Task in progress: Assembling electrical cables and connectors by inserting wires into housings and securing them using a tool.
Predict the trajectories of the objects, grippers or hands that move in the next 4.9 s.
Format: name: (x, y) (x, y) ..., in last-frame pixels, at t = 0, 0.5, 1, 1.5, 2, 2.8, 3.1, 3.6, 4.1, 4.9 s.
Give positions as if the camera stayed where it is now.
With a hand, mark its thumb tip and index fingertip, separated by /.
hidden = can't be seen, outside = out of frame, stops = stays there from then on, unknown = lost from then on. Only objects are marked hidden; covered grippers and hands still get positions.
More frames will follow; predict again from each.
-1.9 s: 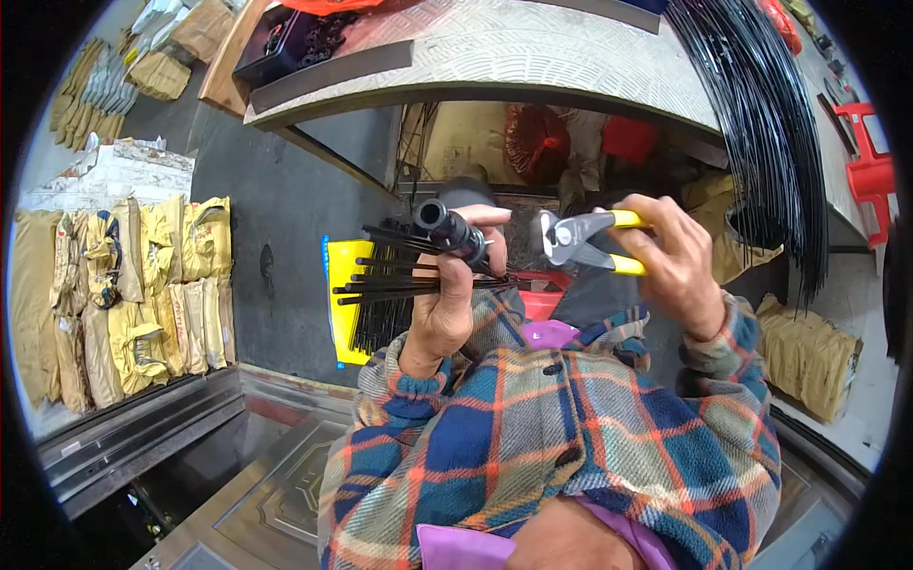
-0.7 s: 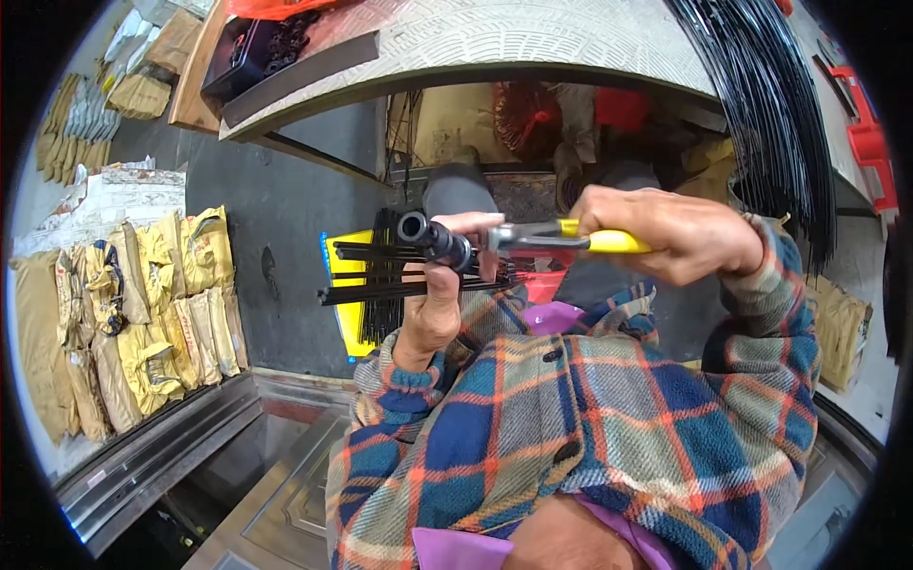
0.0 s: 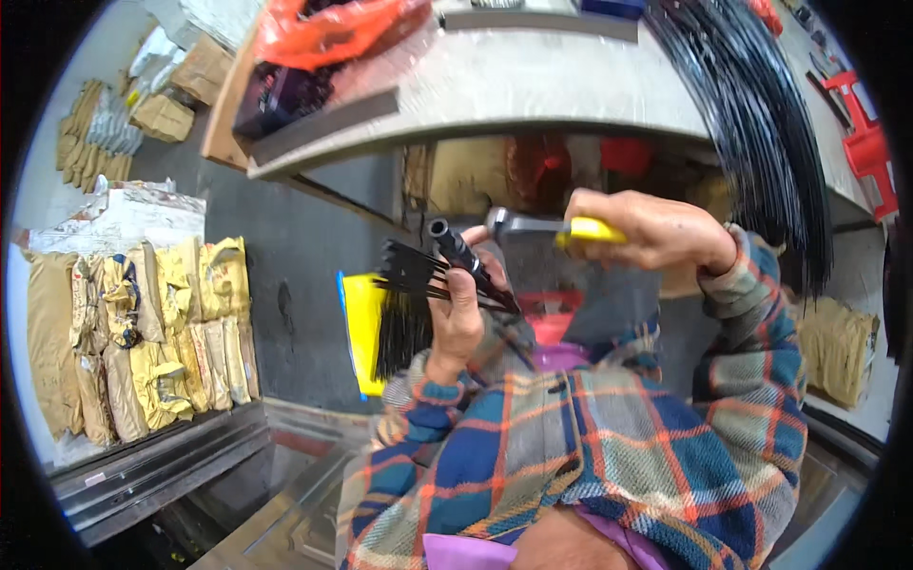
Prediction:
yellow-handled end-cutting pliers: (559, 228) (605, 78) stops
black rib bundle with tubular hub: (442, 274) (389, 242) hidden hidden hidden hidden hidden hidden hidden hidden
black rib bundle threaded on wire: hidden hidden (524, 252) (538, 239) (484, 256) (454, 228) (549, 196) (647, 201) (620, 185) (603, 224)
black plastic notched hub: hidden hidden hidden hidden hidden (412, 108) (547, 149) (654, 162) (625, 162) (600, 188)
left hand: (455, 272)/(481, 236) (315, 254)/(347, 227) (552, 266)/(514, 188) (544, 242)/(536, 225) (485, 267)/(492, 238) (464, 228)/(450, 210) (565, 202)/(547, 167) (659, 210)/(651, 180) (624, 194)/(614, 162) (596, 198)/(583, 165)
right hand: (593, 262)/(579, 236) (531, 325)/(517, 299) (520, 269)/(522, 265) (535, 247)/(532, 212) (511, 271)/(524, 240) (417, 102)/(414, 98) (565, 148)/(561, 142) (667, 162)/(663, 156) (628, 185)/(641, 156) (618, 207)/(614, 193)

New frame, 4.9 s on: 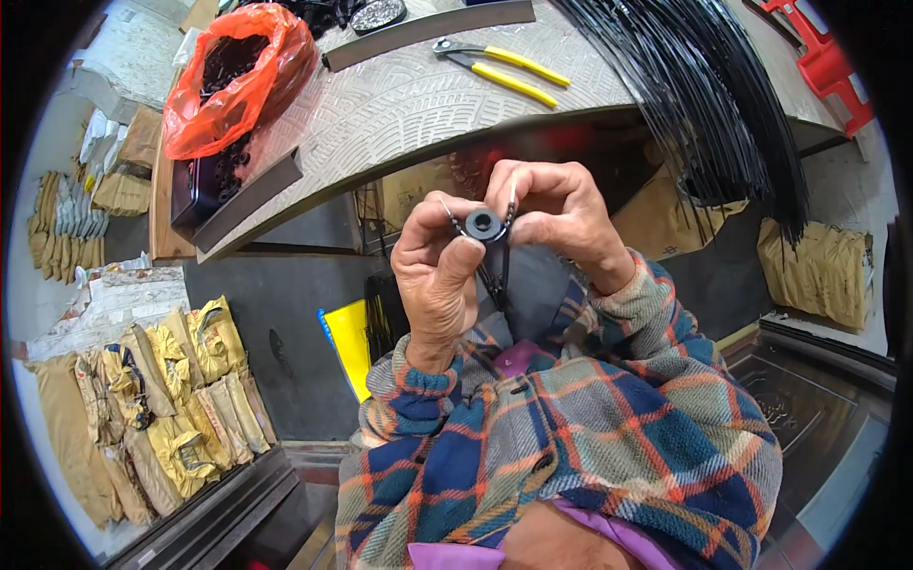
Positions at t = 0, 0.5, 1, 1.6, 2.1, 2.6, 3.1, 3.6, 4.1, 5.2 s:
yellow-handled end-cutting pliers: (496, 67) (496, 67) (496, 67) (496, 67) (496, 67) (496, 67) (496, 67) (486, 58) (465, 200) (528, 317)
black rib bundle threaded on wire: (494, 264) (451, 320) (452, 345) (435, 336) (446, 308) (427, 334) (456, 347) (439, 335) (394, 321) (464, 353)
black plastic notched hub: (484, 224) (434, 295) (435, 345) (419, 333) (414, 303) (403, 344) (424, 348) (418, 323) (376, 311) (447, 353)
left hand: (471, 246)/(461, 203) (420, 317)/(421, 275) (426, 362)/(436, 325) (413, 350)/(416, 317) (402, 314)/(394, 289) (425, 354)/(396, 299) (475, 364)/(448, 332) (420, 356)/(450, 289) (360, 338)/(415, 307) (498, 380)/(471, 314)
right hand: (510, 238)/(506, 220) (452, 327)/(453, 280) (461, 369)/(453, 320) (444, 355)/(444, 318) (436, 314)/(435, 289) (449, 318)/(431, 305) (460, 331)/(447, 319) (491, 73)/(515, 56) (486, 206)/(460, 176) (582, 325)/(559, 297)

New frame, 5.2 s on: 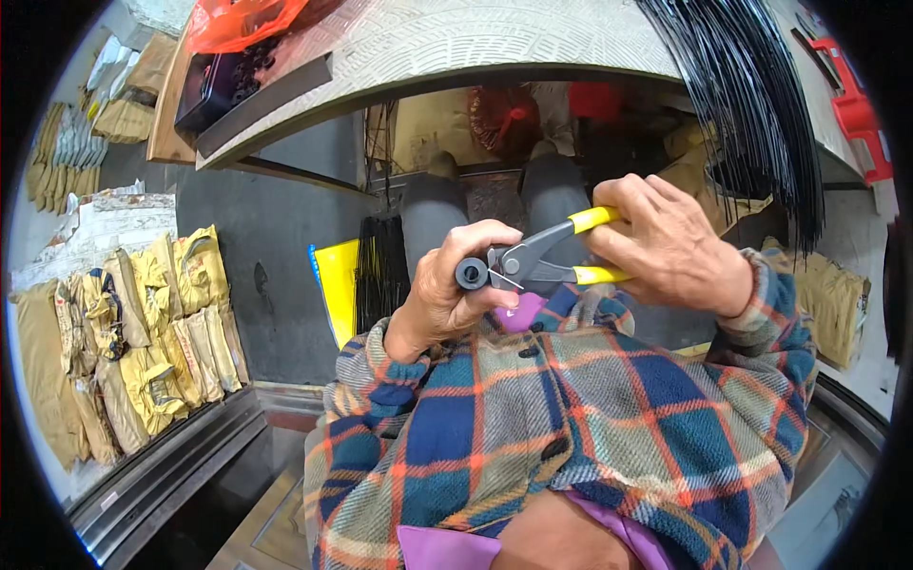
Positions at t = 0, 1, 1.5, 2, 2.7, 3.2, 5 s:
yellow-handled end-cutting pliers: (559, 254) (565, 284) (518, 228) outside outside outside (572, 203)
black rib bundle threaded on wire: (492, 276) (497, 285) (465, 249) (443, 239) (406, 206) (402, 209) (480, 274)
black plastic notched hub: (472, 274) (479, 281) (448, 243) (426, 220) (399, 198) (389, 197) (464, 264)
left hand: (525, 312)/(506, 234) (509, 348)/(533, 257) (450, 263)/(477, 203) (420, 229)/(453, 190) (393, 202)/(434, 175) (367, 206)/(426, 177) (437, 287)/(494, 240)
right hand: (613, 273)/(597, 236) (651, 297)/(584, 266) (562, 239)/(553, 213) (495, 33)/(493, 42) outside outside (484, 274)/(492, 252)

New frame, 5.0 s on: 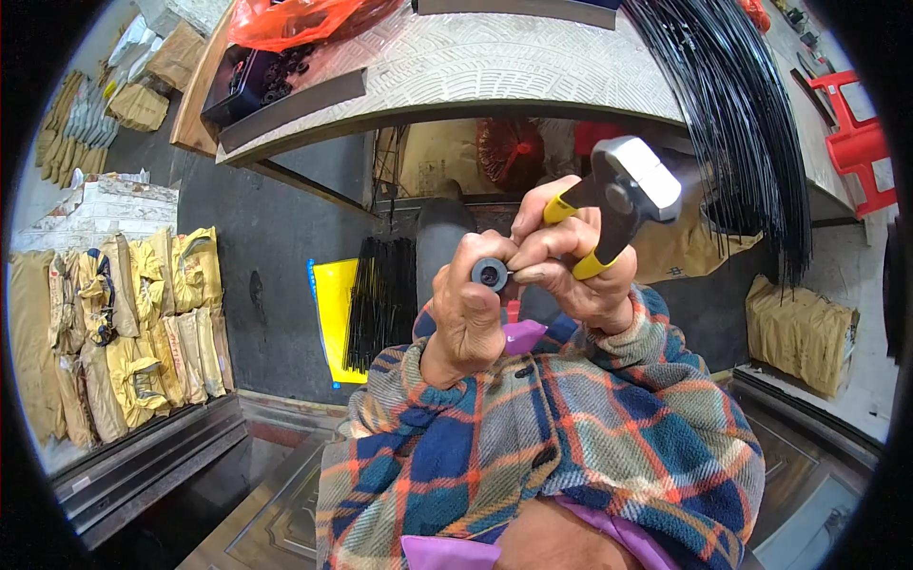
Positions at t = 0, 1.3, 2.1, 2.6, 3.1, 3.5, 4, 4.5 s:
yellow-handled end-cutting pliers: (599, 218) (568, 213) (530, 230) (538, 217) (531, 237) (559, 252) (557, 129) (577, 55)
black rib bundle threaded on wire: (504, 285) (481, 282) (432, 255) (461, 250) (467, 252) (475, 268) (362, 270) (294, 252)
black plastic notched hub: (489, 275) (464, 270) (415, 243) (444, 239) (452, 242) (457, 253) (295, 249) (288, 243)
left hand: (469, 291)/(513, 257) (446, 288)/(493, 252) (401, 256)/(460, 225) (430, 253)/(473, 227) (447, 253)/(479, 204) (440, 259)/(498, 234) (270, 282)/(304, 206) (290, 251)/(285, 229)
right hand: (507, 285)/(514, 266) (485, 277)/(490, 262) (564, 229)/(557, 214) (581, 206)/(548, 163) (587, 241)/(573, 220) (610, 287)/(588, 269) (580, 150)/(570, 122) (643, 86)/(639, 62)

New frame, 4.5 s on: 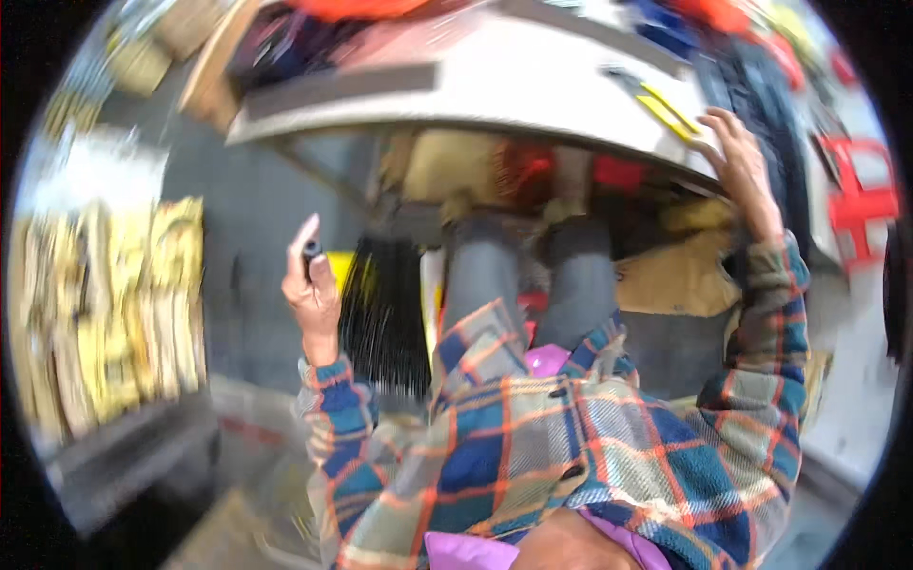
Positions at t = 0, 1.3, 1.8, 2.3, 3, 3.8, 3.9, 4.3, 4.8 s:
handful of loose black ribs: hidden (740, 112) (735, 110) (774, 57) hidden hidden hidden hidden hidden
left hand: (314, 262)/(306, 233) (435, 291)/(432, 281) (437, 292)/(432, 281) (440, 290)/(435, 281) (443, 285)/(438, 281) (447, 273)/(438, 279) (442, 275)/(434, 281) (446, 269)/(436, 274) (434, 303)/(429, 293)
right hand: (701, 144)/(704, 120) (741, 108)/(743, 116) (736, 109)/(737, 114) (763, 52)/(763, 65) unknown

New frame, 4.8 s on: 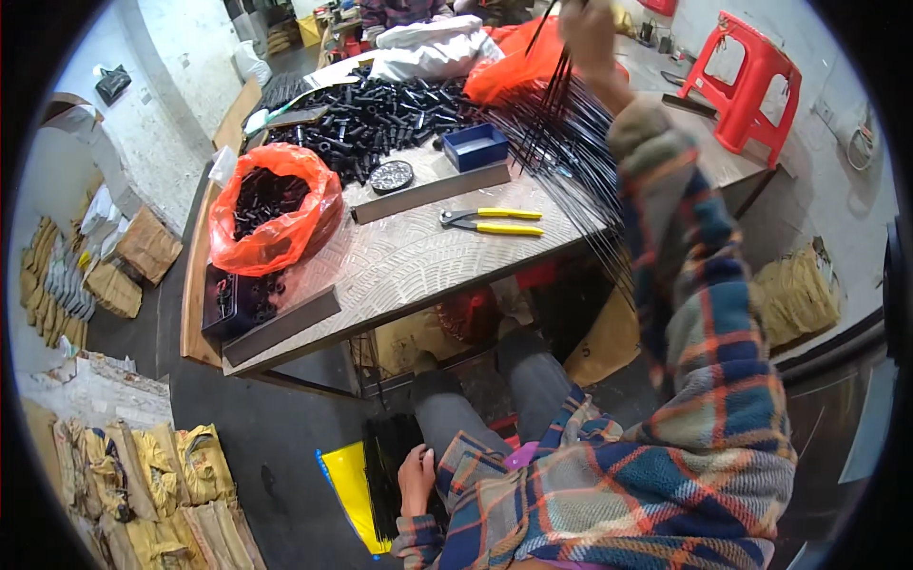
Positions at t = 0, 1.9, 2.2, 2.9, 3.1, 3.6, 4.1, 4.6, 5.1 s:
handful of loose black ribs: (565, 50) hidden (136, 320) (427, 329) (433, 330) (294, 425) (432, 323) (412, 312) (410, 312)
crumpled orange plastic bag: (516, 64) (501, 78) (477, 67) (507, 75) stops
right hand: outside/(555, 0) (503, 83)/(500, 83) (488, 51)/(488, 51) (448, 349)/(438, 347) (452, 340)/(445, 346) (497, 232)/(482, 261) (452, 325)/(459, 337) (450, 303)/(462, 304) (432, 312)/(447, 310)

